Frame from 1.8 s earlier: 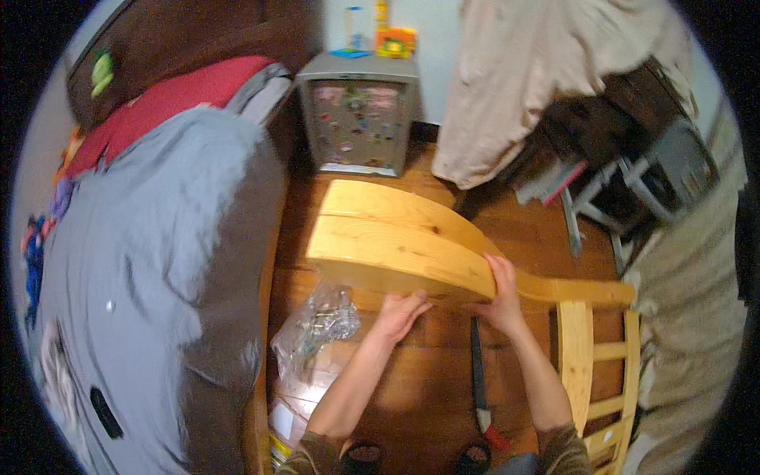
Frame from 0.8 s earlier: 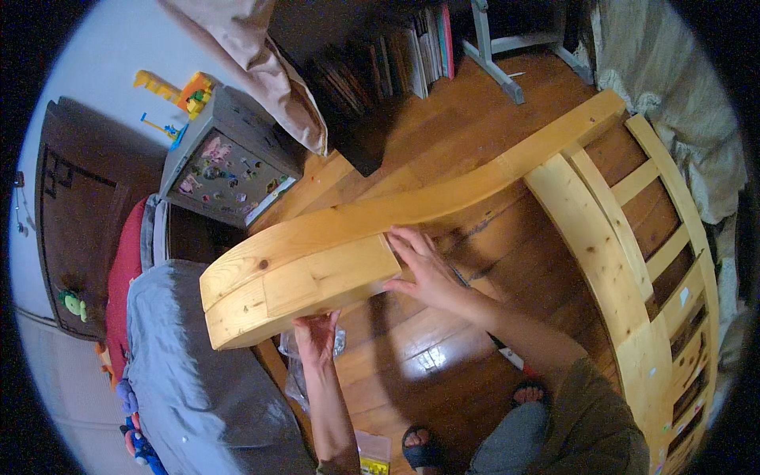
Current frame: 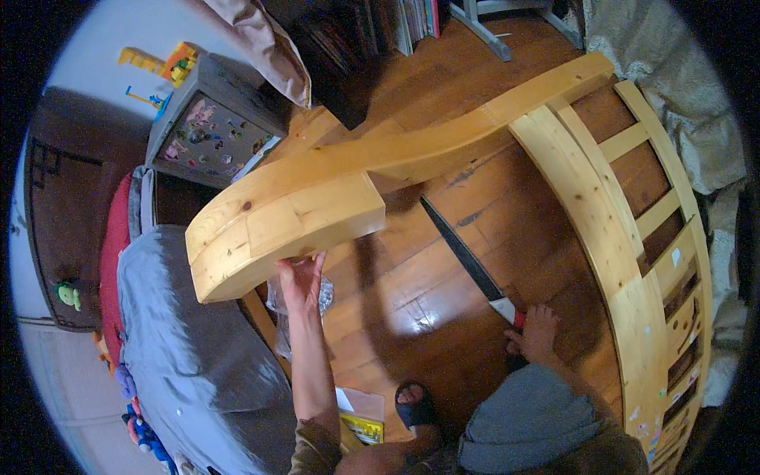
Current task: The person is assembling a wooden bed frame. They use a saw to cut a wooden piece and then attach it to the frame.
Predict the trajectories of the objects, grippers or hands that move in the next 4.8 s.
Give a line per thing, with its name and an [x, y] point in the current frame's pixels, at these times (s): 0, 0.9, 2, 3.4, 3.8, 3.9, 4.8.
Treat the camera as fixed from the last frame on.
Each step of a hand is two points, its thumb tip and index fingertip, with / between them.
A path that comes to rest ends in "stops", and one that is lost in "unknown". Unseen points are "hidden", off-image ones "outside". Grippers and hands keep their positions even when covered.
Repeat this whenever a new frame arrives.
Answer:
short curved wooden piece: [289, 237] [288, 237] [289, 234] [288, 242] [290, 242] [290, 242] [299, 208]
hand saw with red and white handle: [489, 289] [490, 276] [508, 292] [392, 243] [392, 243] [392, 242] [360, 226]
left hand: [277, 264]/[286, 239] [296, 257]/[299, 239] [288, 256]/[295, 233] [271, 276]/[283, 243] [270, 275]/[284, 242] [270, 275]/[284, 242] [290, 240]/[298, 228]
right hand: [509, 332]/[535, 309] [535, 329]/[540, 302] [539, 346]/[549, 321] [422, 313]/[421, 304] [422, 313]/[421, 305] [423, 312]/[422, 305] [396, 290]/[397, 286]

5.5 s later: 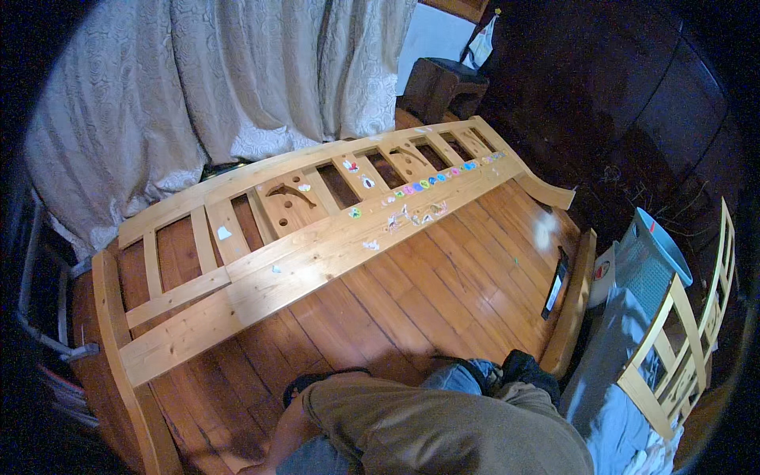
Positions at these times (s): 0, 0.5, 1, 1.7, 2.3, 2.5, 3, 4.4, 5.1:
short curved wooden piece: hidden hidden outside outside outside outside [185, 460] [190, 444] [183, 442]
hand saw with red and white handle: outside outside [236, 429] [309, 450] [307, 465] [300, 459] stops
left hand: outside outside outside outside outside outside [204, 470]/[201, 455] outside outside
right hand: [284, 463]/[278, 456] [287, 460]/[276, 455] [296, 415]/[280, 402] [307, 400]/[292, 404] [293, 430]/[271, 434] [219, 469]/[240, 474] [163, 408]/[175, 421] [173, 393]/[173, 400] [175, 396]/[169, 400]

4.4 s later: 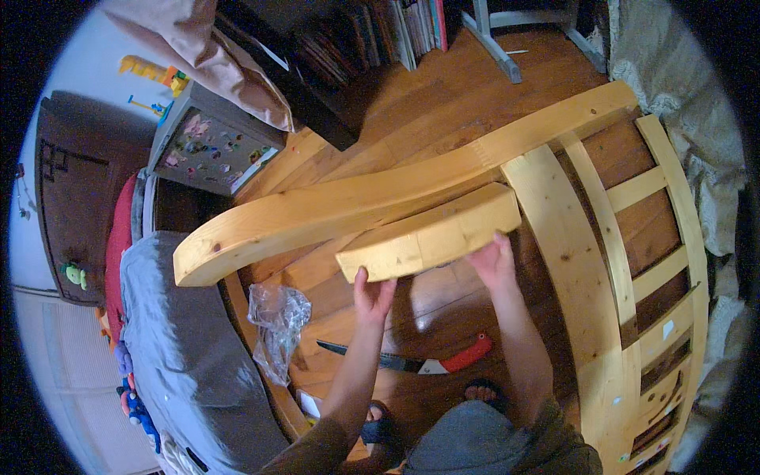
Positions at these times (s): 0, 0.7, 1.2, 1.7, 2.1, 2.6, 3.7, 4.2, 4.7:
short curved wooden piece: [430, 235] [433, 229] [426, 221] [431, 218] [427, 220] [425, 218] [429, 215] stops
left hand: [362, 270]/[372, 254] [371, 280]/[350, 248] [359, 271]/[331, 241] [361, 266]/[327, 236] [364, 264]/[335, 234] [369, 262]/[341, 232] stops
right hand: [502, 230]/[488, 216] [494, 221]/[486, 205] [480, 207]/[475, 205] [481, 200]/[477, 204] [479, 200]/[479, 205] [485, 201]/[486, 208] [348, 197]/[361, 182] [366, 213]/[377, 193] [497, 188]/[508, 189]

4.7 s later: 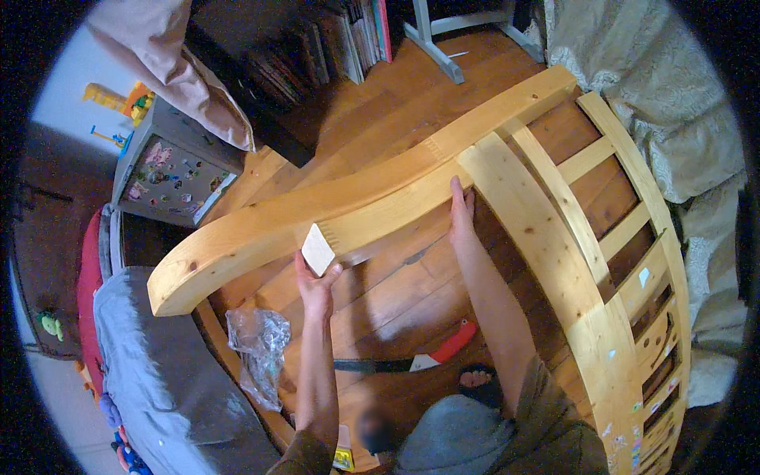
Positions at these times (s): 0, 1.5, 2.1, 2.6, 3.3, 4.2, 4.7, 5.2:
short curved wooden piece: [392, 215] [473, 325] [635, 470] hidden hidden outside outside outside
left hand: [339, 270]/[312, 246] [382, 342]/[359, 289] [558, 435]/[620, 370] unknown
right hand: [450, 181]/[461, 182] [569, 333]/[562, 323] unknown

